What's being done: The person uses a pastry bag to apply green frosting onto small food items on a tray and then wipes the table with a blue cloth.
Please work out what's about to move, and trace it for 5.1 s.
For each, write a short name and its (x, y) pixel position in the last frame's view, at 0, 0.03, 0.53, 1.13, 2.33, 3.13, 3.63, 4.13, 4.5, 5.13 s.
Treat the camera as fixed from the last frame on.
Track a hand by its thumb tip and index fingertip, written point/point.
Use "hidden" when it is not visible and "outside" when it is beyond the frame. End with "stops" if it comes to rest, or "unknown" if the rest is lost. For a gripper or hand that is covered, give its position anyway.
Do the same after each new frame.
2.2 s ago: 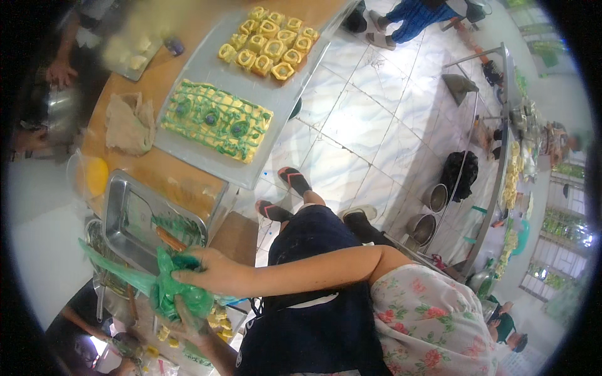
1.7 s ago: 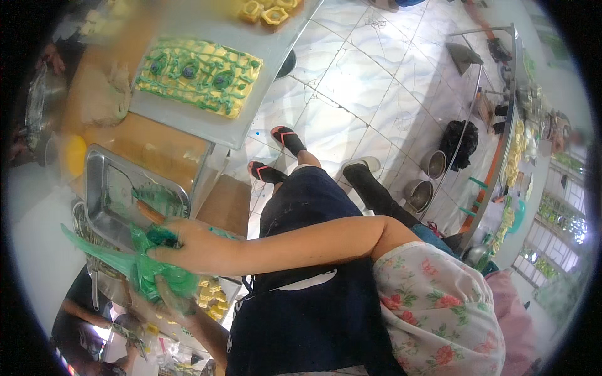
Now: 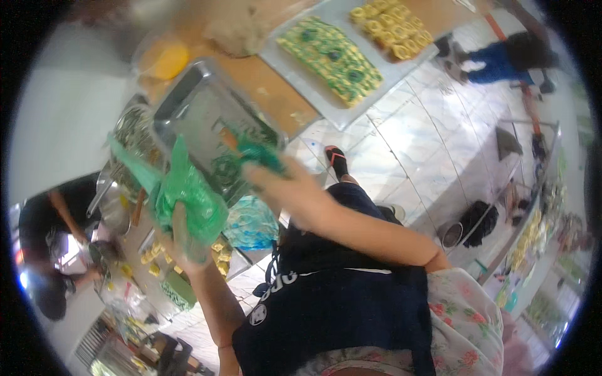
light green piping bags: (186, 196) (184, 195) (173, 195) (199, 161) (212, 167) (217, 162) (217, 164) (223, 167) (223, 187) (267, 227)
small dark green piping bag: (261, 156) (268, 150) (292, 133) (282, 148) hidden hidden hidden hidden hidden hidden
deep rectangular metal pan: (214, 127) (214, 127) (214, 127) (214, 127) (212, 126) (215, 126) (211, 128) (212, 137) (214, 154) (249, 193)
left hand: (178, 204)/(160, 187) (175, 203)/(156, 186) (167, 200)/(148, 188) (201, 165)/(177, 154) (202, 178)/(183, 174) (206, 169)/(195, 163) (205, 176)/(186, 163) (209, 185)/(189, 171) (212, 212)/(199, 194) (243, 252)/(220, 235)
right hand: (250, 172)/(247, 157) (257, 167)/(253, 152) (285, 149)/(280, 132) (276, 163)/(271, 144) (239, 176)/(241, 146) (257, 171)/(252, 142) (261, 170)/(258, 139) (257, 176)/(258, 146) (267, 217)/(257, 182) (327, 247)/(314, 223)

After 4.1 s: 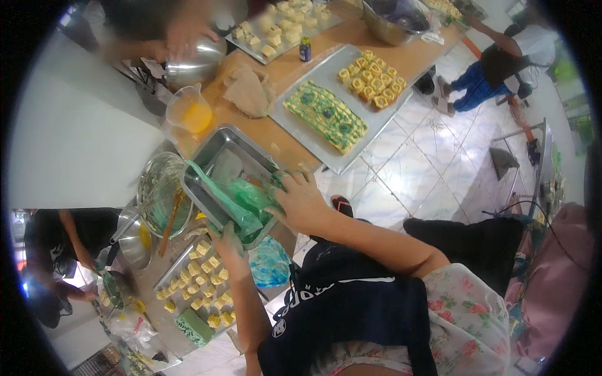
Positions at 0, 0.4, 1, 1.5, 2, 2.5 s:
light green piping bags: (245, 207) (245, 222) (283, 250) (291, 260) (243, 277) (231, 302)
deep rectangular metal pan: (233, 184) (237, 197) (265, 225) (270, 238) (227, 256) (216, 284)
left hand: (231, 223)/(213, 212) (234, 246)/(223, 231) (262, 277)/(241, 264) (292, 291)/(270, 279) (247, 301)/(224, 294) (235, 321)/(214, 315)
right hand: (273, 213)/(272, 190) (282, 246)/(273, 218) (333, 263)/(320, 244) (424, 250)/(422, 241) (431, 195)/(435, 182) (406, 183)/(399, 184)

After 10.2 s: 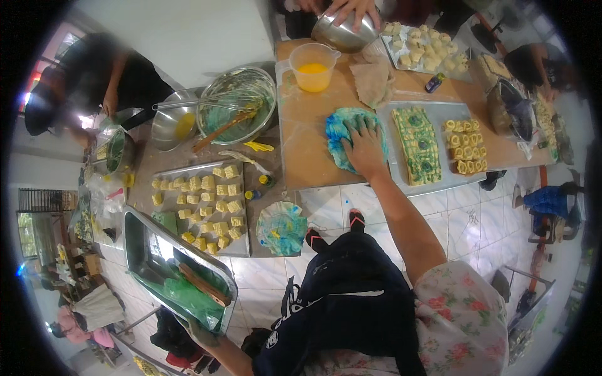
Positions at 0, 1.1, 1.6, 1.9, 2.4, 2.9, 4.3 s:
light green piping bags: hidden hidden (196, 319) (193, 309) (192, 310) (186, 307) (263, 238)
deep rectangular metal pan: hidden hidden (181, 293) (180, 283) (179, 283) (172, 283) (264, 206)
round blue cloth: (356, 139) (296, 129) (296, 125) (321, 139) (358, 152) (319, 201) hidden
right hand: (344, 141)/(348, 123) (281, 134)/(287, 113) (285, 129)/(283, 114) (309, 143)/(306, 125) (349, 152)/(352, 134) (318, 204)/(315, 189) (400, 242)/(403, 236)

